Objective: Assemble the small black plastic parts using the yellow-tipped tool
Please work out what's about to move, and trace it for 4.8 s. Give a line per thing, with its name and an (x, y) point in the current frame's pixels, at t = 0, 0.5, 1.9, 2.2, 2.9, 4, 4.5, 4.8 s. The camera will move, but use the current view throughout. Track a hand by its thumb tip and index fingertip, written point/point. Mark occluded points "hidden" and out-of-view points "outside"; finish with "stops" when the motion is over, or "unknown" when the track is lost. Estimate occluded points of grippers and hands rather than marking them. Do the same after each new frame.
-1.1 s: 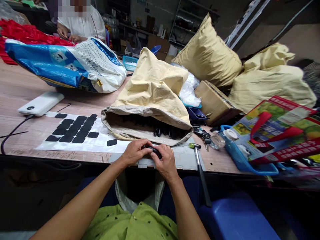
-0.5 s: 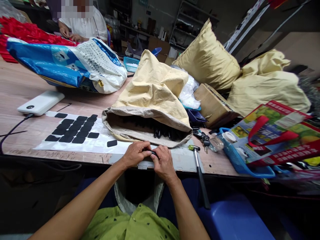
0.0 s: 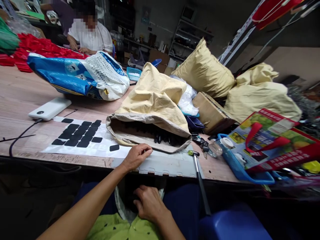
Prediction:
yellow-tipped mallet: (200, 179) (200, 179) (180, 181) (169, 179) (170, 177) (201, 163) stops
small black plastic part: hidden hidden (153, 156) (153, 156) (152, 155) (154, 169) hidden hidden
left hand: (152, 150)/(152, 153) (151, 153)/(152, 155) (154, 158)/(154, 155) (153, 158)/(155, 154) (153, 157)/(155, 153) (154, 174)/(157, 170) (135, 202)/(137, 198) (162, 160)/(162, 161)
right hand: (136, 203)/(134, 196) (156, 174)/(149, 170) (177, 174)/(176, 163) (166, 174)/(166, 160) (166, 171)/(165, 157) (192, 158)/(190, 153) stops

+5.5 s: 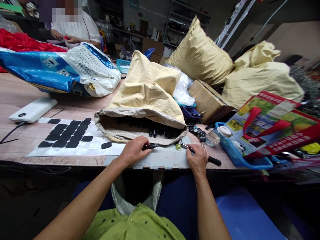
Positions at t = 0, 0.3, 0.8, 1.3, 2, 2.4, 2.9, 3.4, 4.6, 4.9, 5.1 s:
yellow-tipped mallet: (198, 153) (198, 154) (186, 164) (167, 165) (185, 157) (195, 152) (195, 153) (196, 153) (195, 153) (194, 154) (193, 154)
small black plastic part: (150, 147) (150, 148) (150, 149) (149, 148) (150, 151) (150, 150) (153, 166) hidden hidden hidden hidden
left hand: (150, 149)/(148, 146) (149, 151)/(149, 147) (149, 151)/(149, 148) (149, 152)/(148, 148) (148, 154)/(148, 148) (147, 154)/(148, 149) (152, 170)/(154, 167) (135, 195)/(138, 189) (148, 149)/(148, 146) stops
right hand: (188, 149)/(187, 145) (189, 148)/(188, 145) (179, 155)/(176, 152) (160, 155)/(155, 146) (181, 151)/(178, 146) (186, 148)/(183, 145) (188, 153)/(185, 150) (189, 153)/(186, 150) (183, 150)/(183, 150) (185, 148)/(184, 151) (185, 153)/(184, 152)

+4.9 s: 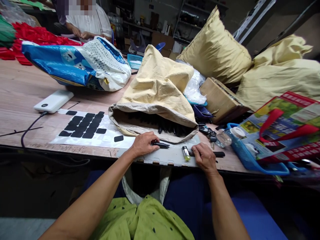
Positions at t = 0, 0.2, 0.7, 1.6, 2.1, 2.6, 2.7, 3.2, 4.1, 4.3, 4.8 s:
yellow-tipped mallet: (204, 154) (202, 154) (188, 153) (194, 156) (199, 152) stops
small black plastic part: (160, 145) (159, 144) (158, 144) (159, 144) (158, 144) (160, 149) (155, 166) hidden hidden hidden hidden
left hand: (157, 147)/(158, 143) (157, 147)/(158, 143) (158, 147)/(158, 143) (156, 146)/(158, 142) (155, 146)/(157, 142) (159, 154)/(158, 150) (159, 169)/(159, 165) (159, 156)/(160, 156) (159, 146)/(161, 143) stops
right hand: (195, 147)/(193, 150) (194, 152)/(193, 151) (181, 148)/(178, 144) (186, 148)/(184, 143) (189, 148)/(188, 146) (189, 149)/(188, 146) (189, 149)/(188, 146) (189, 149)/(189, 146) (189, 149)/(189, 146) (191, 150)/(191, 143) (160, 148)/(162, 142)

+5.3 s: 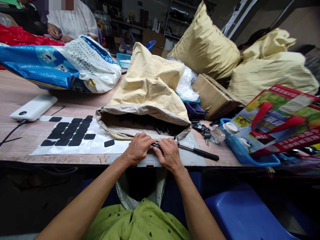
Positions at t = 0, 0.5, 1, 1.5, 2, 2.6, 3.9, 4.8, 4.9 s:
yellow-tipped mallet: (194, 150) (194, 150) (194, 150) (175, 158) (174, 160) (191, 151) (196, 150) (199, 149) (200, 150)
right hand: (154, 147)/(157, 148) (153, 146)/(155, 148) (186, 148)/(187, 145) (169, 151)/(163, 143) (169, 152)/(163, 143) (183, 146)/(180, 142) stops

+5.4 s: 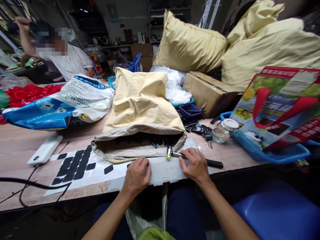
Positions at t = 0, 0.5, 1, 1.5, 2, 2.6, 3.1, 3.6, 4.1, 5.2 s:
yellow-tipped mallet: (194, 159) (193, 159) (194, 159) (193, 160) (192, 162) (168, 178) (181, 172) (187, 153) stops
small black plastic part: hidden hidden hidden (150, 149) (148, 164) (147, 162) (149, 163) (146, 162) hidden hidden
left hand: (149, 165)/(149, 166) (148, 165)/(148, 166) (149, 148)/(148, 153) (150, 153)/(149, 151) (149, 165)/(148, 162) (147, 166)/(148, 163) (147, 166)/(147, 163) (149, 165)/(148, 163) (150, 211)/(152, 209) (144, 166)/(144, 163)
right hand: (182, 157)/(181, 153) (182, 157)/(180, 154) (183, 157)/(181, 155) (183, 157)/(181, 155) (178, 156)/(176, 154) (157, 168)/(152, 161) (167, 163)/(164, 157) (176, 153)/(174, 150) stops

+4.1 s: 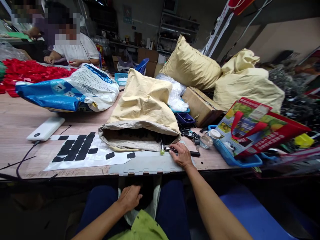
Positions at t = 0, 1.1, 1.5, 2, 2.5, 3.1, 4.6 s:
yellow-tipped mallet: (180, 151) (180, 151) (179, 151) (173, 157) (167, 162) (167, 161) (187, 154)
left hand: (141, 197)/(142, 196) (143, 157)/(143, 155) (148, 157)/(146, 153) (147, 157)/(146, 153) (146, 157)/(146, 153) (146, 157)/(145, 154) (143, 156)/(145, 153)
right hand: (171, 151)/(169, 148) (171, 151)/(170, 148) (171, 150)/(170, 148) (163, 152)/(160, 149) (156, 155)/(154, 152) (157, 154)/(154, 151) (177, 152)/(176, 150)

